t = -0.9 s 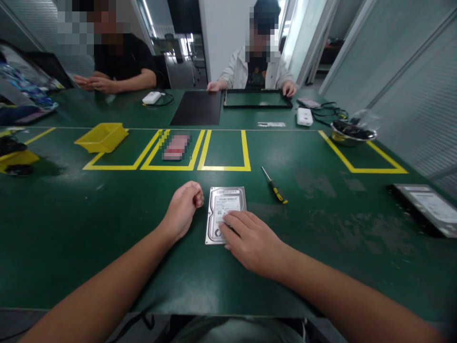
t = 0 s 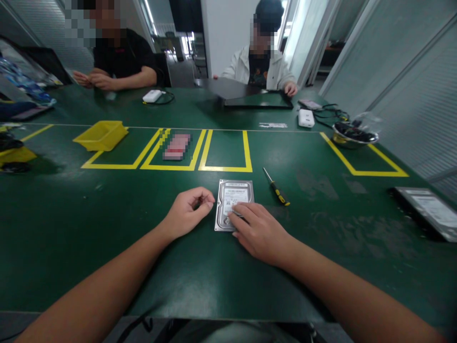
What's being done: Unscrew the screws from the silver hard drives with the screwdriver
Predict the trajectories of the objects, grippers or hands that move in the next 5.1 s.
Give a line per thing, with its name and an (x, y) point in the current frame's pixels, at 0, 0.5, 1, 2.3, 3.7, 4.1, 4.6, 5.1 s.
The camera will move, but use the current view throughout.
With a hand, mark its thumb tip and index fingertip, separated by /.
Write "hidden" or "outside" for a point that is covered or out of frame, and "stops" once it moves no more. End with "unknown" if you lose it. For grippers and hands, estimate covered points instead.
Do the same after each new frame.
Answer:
left hand: (213, 203)/(213, 204) (217, 216)/(218, 218) (218, 228)/(219, 231) (216, 230)/(217, 230) (216, 233)/(216, 230) stops
right hand: (237, 232)/(228, 217) (238, 233)/(228, 216) (238, 234)/(228, 216) (238, 234)/(228, 216) (237, 234)/(228, 216) (238, 234)/(227, 216) (261, 203)/(262, 201) (276, 196)/(279, 190)

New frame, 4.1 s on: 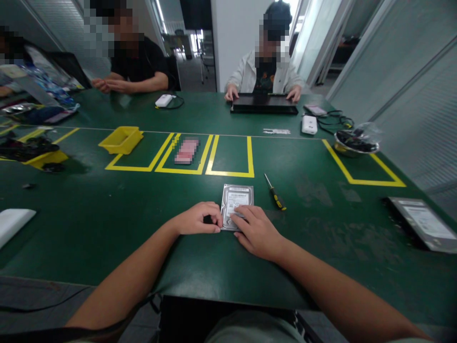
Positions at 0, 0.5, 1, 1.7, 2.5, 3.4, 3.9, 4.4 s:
right hand: (238, 233)/(230, 218) (259, 208)/(261, 206) (273, 202)/(277, 196) (268, 202)/(269, 199) stops

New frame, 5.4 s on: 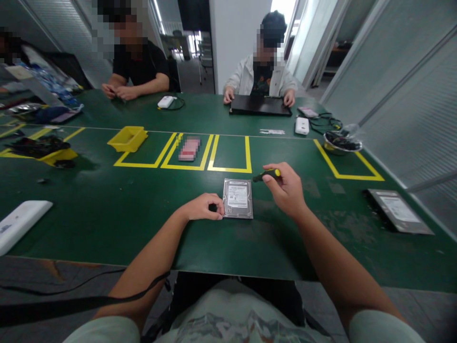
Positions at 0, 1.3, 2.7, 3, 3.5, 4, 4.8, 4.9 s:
black and yellow screwdriver: (262, 176) (237, 200) (233, 197) stops
right hand: (264, 175)/(263, 170) (234, 201)/(234, 190) (233, 197)/(233, 188) (235, 195)/(235, 186) stops

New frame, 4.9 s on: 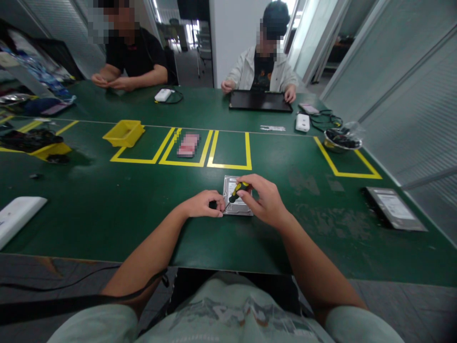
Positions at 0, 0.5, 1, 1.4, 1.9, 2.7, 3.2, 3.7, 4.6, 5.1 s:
black and yellow screwdriver: (236, 193) (238, 192) (238, 192) (237, 191) (238, 192) (223, 201) (220, 201) (222, 197) stops
right hand: (240, 193)/(237, 183) (243, 189)/(239, 179) (243, 189)/(239, 180) (242, 188)/(240, 179) (240, 190)/(240, 182) (226, 205)/(215, 202) (220, 197)/(218, 200) (231, 194)/(215, 194) (226, 194)/(219, 197) (219, 199)/(216, 200)

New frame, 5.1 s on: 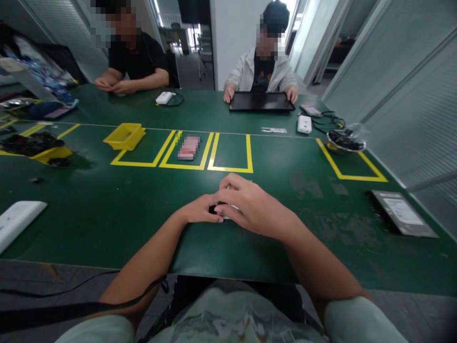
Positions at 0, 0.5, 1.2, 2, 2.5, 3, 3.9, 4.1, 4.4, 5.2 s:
right hand: (218, 207)/(215, 208) (219, 206)/(214, 206) (221, 202)/(216, 208) (220, 200)/(216, 202) (225, 199)/(218, 202) (227, 200)/(218, 204) (229, 203)/(215, 206) (230, 203)/(214, 205) (231, 203)/(213, 201) (217, 201)/(227, 199)

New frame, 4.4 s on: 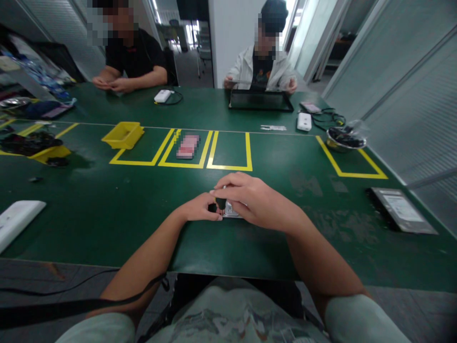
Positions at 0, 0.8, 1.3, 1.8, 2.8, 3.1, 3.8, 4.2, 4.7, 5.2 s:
right hand: (230, 201)/(211, 199) (216, 199)/(225, 197) (220, 197)/(212, 197) (225, 199)/(213, 195) (219, 202)/(219, 198) (227, 198)/(215, 202) (225, 200)/(214, 205) (227, 200)/(215, 204) (229, 198)/(219, 207) (231, 199)/(221, 207)

